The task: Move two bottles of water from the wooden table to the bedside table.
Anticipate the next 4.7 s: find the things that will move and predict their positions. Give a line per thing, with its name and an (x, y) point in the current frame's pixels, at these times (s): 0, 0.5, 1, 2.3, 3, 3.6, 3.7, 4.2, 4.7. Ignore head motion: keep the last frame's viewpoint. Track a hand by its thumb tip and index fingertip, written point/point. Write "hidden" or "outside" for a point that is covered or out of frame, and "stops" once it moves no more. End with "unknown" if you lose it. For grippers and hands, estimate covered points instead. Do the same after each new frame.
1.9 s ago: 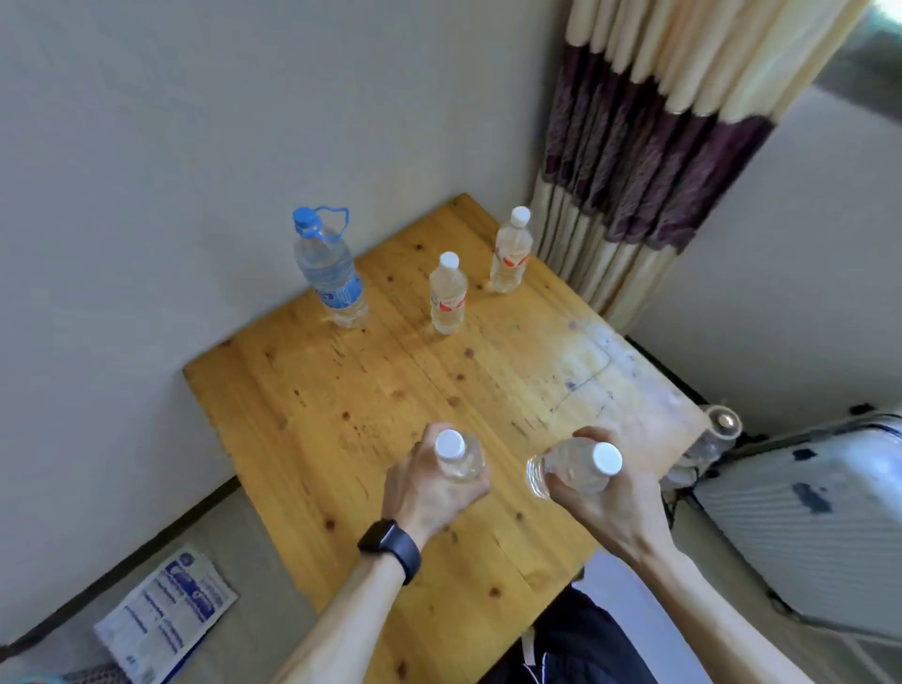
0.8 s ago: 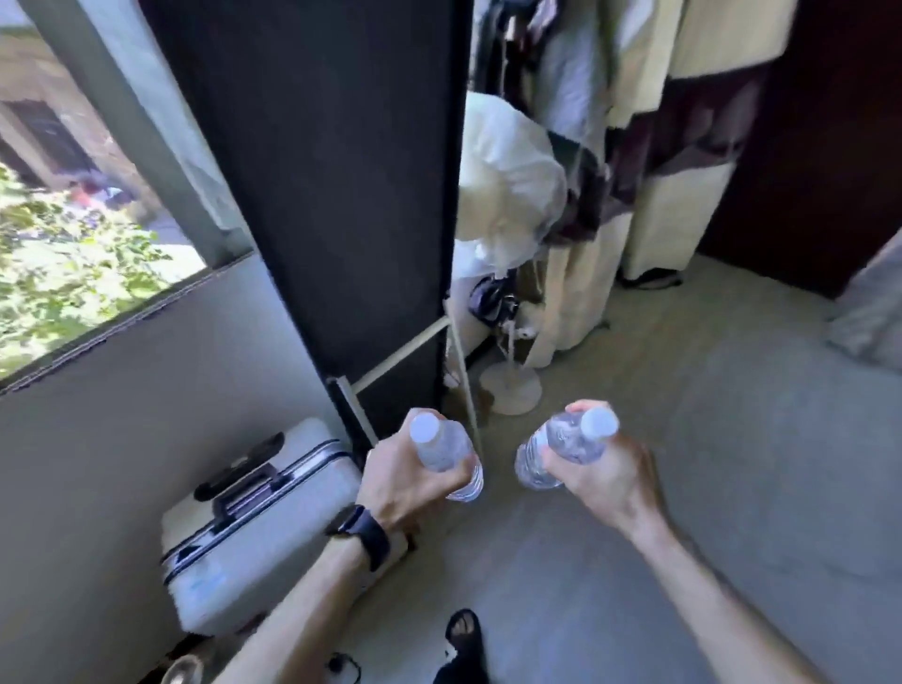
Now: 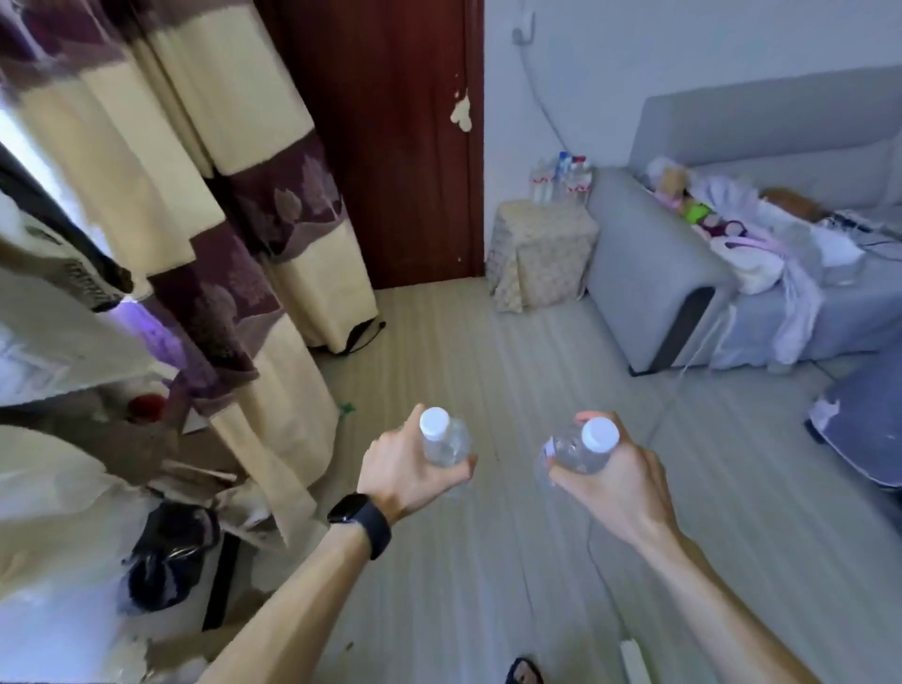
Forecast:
small clear water bottle with white cap: (445, 441) (512, 230) (548, 133) (568, 117) (556, 146) (549, 154) (549, 155) (548, 148) (546, 141)
small clear water bottle with white cap: (576, 447) (591, 246) (605, 148) (596, 109) (570, 147) (564, 156) (563, 157) (560, 150) (554, 145)
left hand: (474, 456)/(430, 439) (529, 263)/(499, 257) (560, 167)/(539, 162) (571, 146)/(562, 154) (561, 175)/(548, 179) (551, 183)/(546, 183) (550, 184)/(545, 185) (549, 179)/(544, 178) (546, 170)/(542, 168)
right hand: (551, 460)/(579, 433) (575, 274)/(594, 259) (593, 177)/(609, 170) (591, 135)/(594, 135) (564, 171)/(566, 174) (565, 179)/(565, 177) (565, 178)/(566, 179) (561, 173)/(562, 173) (554, 167)/(554, 164)

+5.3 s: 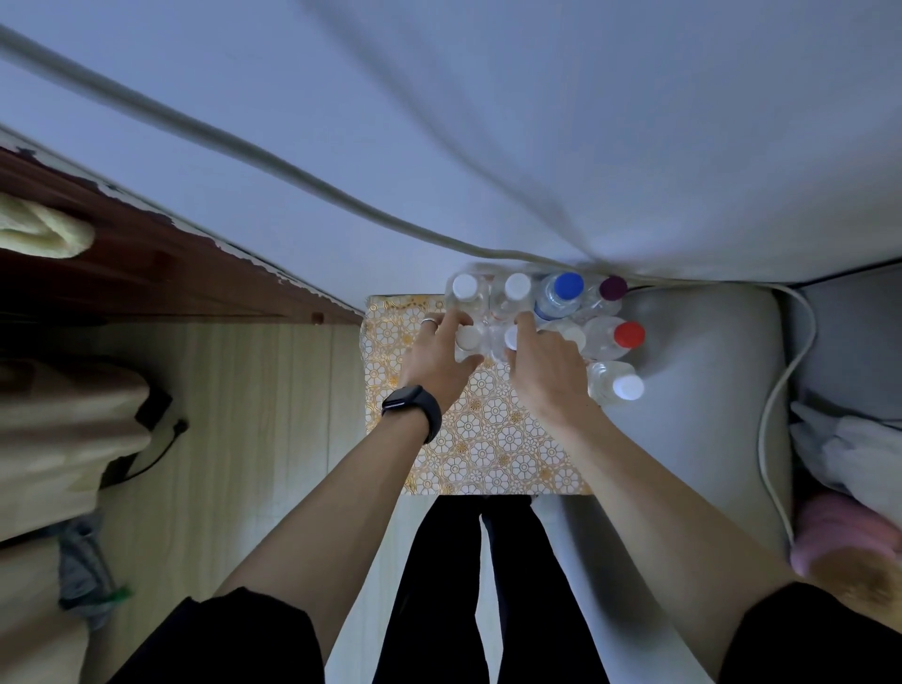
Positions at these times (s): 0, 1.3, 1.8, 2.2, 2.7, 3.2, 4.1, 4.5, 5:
small clear water bottle with white cap: (469, 336) outside hidden hidden hidden hidden hidden hidden hidden
small clear water bottle with white cap: (507, 338) outside hidden hidden hidden hidden hidden hidden hidden
left hand: (480, 356)/(468, 324) outside outside unknown
right hand: (521, 349)/(526, 317) outside outside unknown

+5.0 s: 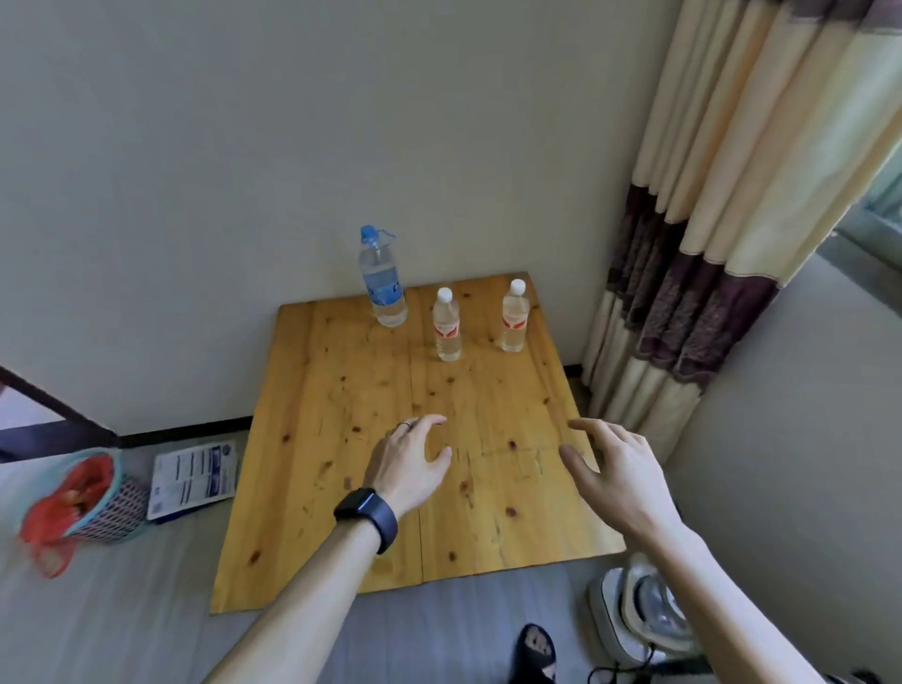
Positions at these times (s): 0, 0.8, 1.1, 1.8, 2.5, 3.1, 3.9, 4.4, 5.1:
small clear water bottle with white cap: (447, 326) (447, 321) (452, 330) (435, 402) (430, 443) (432, 443) outside hidden hidden
small clear water bottle with white cap: (514, 317) (514, 317) (513, 315) (500, 390) (487, 433) (500, 447) outside hidden hidden
left hand: (448, 443)/(444, 416) (447, 301)/(436, 276) (454, 305)/(444, 286) (432, 366)/(429, 356) (435, 413)/(418, 384) (441, 414)/(431, 402) outside unknown
right hand: (564, 446)/(569, 422) (507, 302)/(528, 285) (501, 286)/(521, 273) (494, 362)/(503, 356) (460, 410)/(488, 387) (470, 428)/(492, 406) outside unknown

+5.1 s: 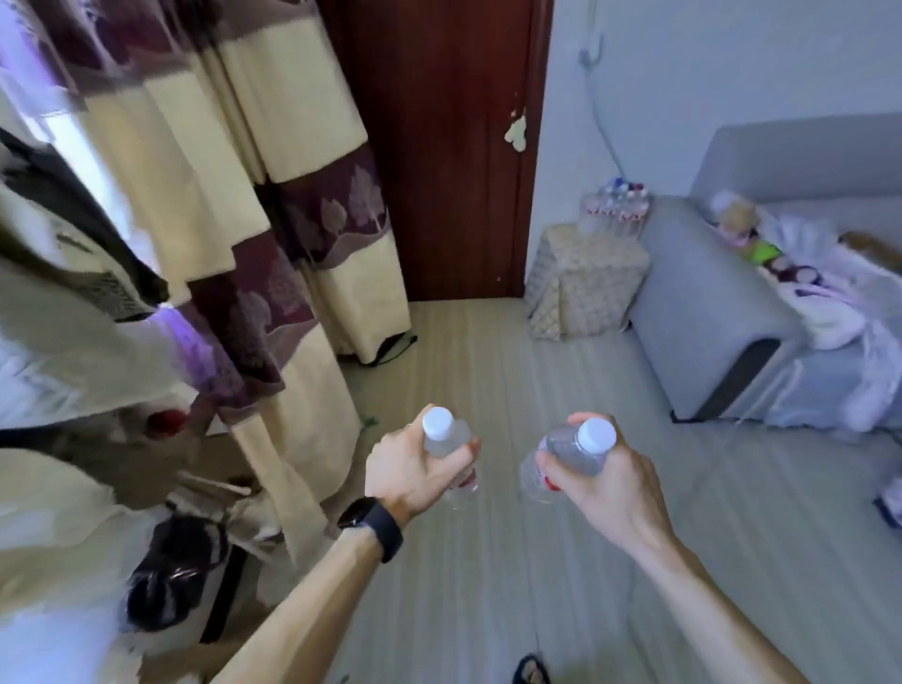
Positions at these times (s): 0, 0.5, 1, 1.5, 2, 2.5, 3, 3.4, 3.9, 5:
small clear water bottle with white cap: (451, 451) (565, 231) (617, 153) (643, 136) (618, 164) (609, 194) (607, 206) (605, 209) (601, 198) (600, 191)
small clear water bottle with white cap: (567, 457) (648, 245) (679, 159) (691, 137) (650, 168) (624, 196) (622, 209) (621, 207) (614, 196) (613, 190)
left hand: (476, 438)/(447, 433) (587, 213)/(561, 222) (636, 142)/(616, 148) (651, 119)/(631, 130) (626, 164)/(619, 163) (615, 198)/(608, 197) (612, 211)/(604, 210) (609, 214)/(602, 213) (605, 204)/(599, 200) (599, 198)/(593, 194)
right hand: (539, 460)/(568, 429) (629, 237)/(651, 230) (670, 144)/(688, 149) (690, 118)/(697, 127) (645, 160)/(648, 167) (619, 193)/(622, 197) (617, 209)/(620, 211) (618, 208)/(621, 211) (612, 197)/(614, 197) (614, 194)/(617, 186)

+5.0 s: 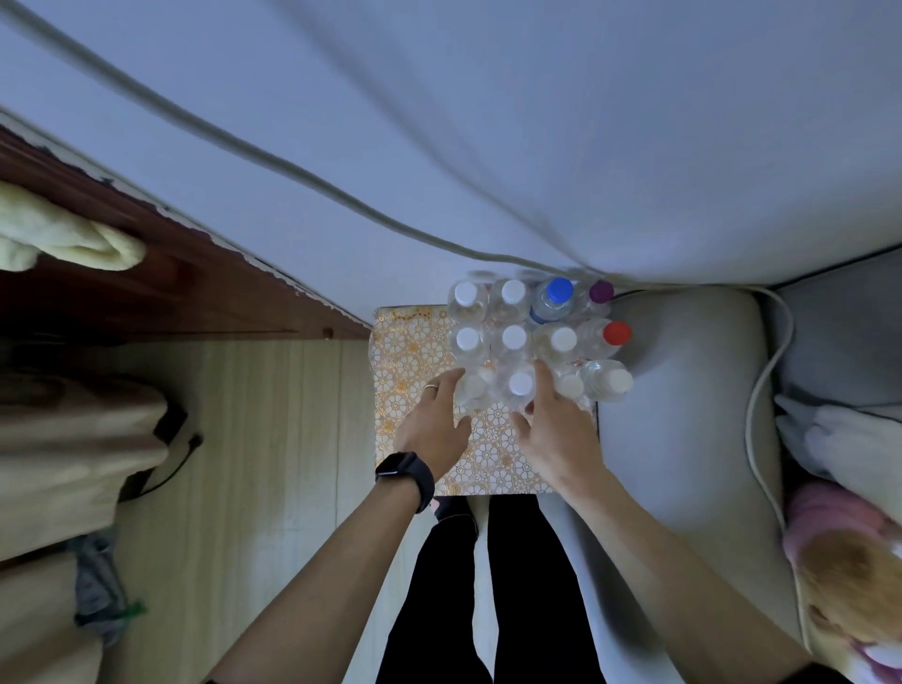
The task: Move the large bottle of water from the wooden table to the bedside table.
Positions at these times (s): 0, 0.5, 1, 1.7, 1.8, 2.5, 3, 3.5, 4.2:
small clear water bottle with white cap: (472, 388) (467, 420) hidden hidden hidden hidden hidden hidden hidden
small clear water bottle with white cap: (517, 384) (517, 427) hidden hidden hidden hidden hidden hidden hidden
left hand: (467, 414)/(460, 369) (439, 463)/(426, 401) (189, 590)/(157, 530) outside unknown
right hand: (513, 410)/(539, 356) (516, 484)/(520, 442) (317, 519)/(304, 495) outside unknown

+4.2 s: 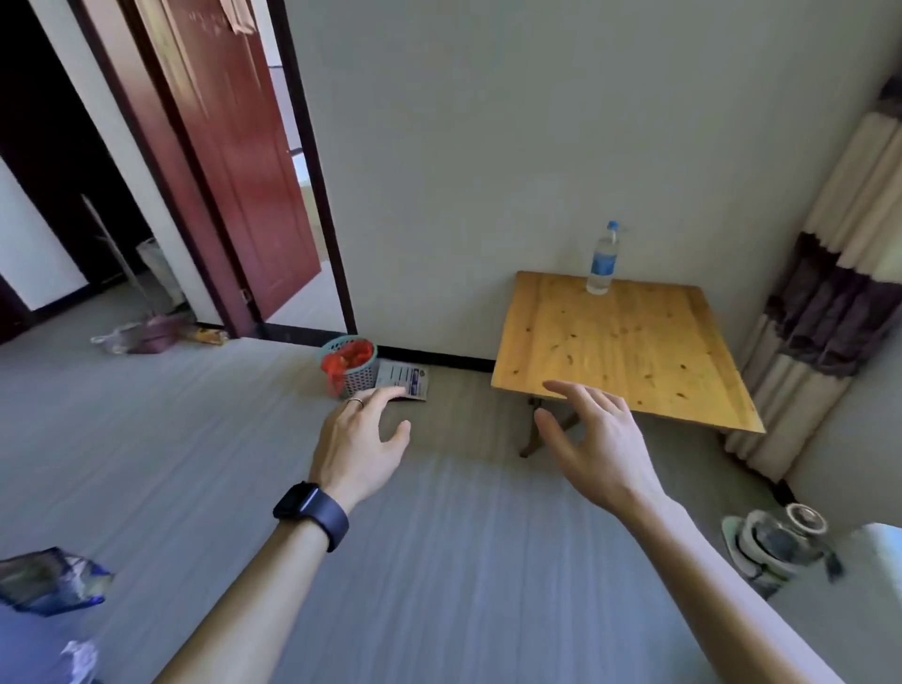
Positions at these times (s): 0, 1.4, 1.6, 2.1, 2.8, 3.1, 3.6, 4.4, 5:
large water bottle with blue cap and handle: (603, 260) (603, 260) (603, 260) (603, 260) (609, 258) (601, 272) (569, 272) (547, 299) (495, 353)
left hand: (404, 424)/(403, 392) (482, 231)/(487, 225) (498, 219)/(504, 214) (556, 215)/(563, 211) (617, 230)/(617, 230) (607, 235)/(613, 232) (582, 233)/(582, 233) (548, 252)/(557, 254) (485, 284)/(502, 296)
right hand: (543, 414)/(547, 381) (529, 241)/(539, 241) (533, 235)/(549, 235) (567, 239)/(588, 244) (584, 259)/(612, 268) (585, 251)/(612, 259) (560, 254)/(583, 259) (526, 263)/(542, 273) (477, 307)/(477, 322)

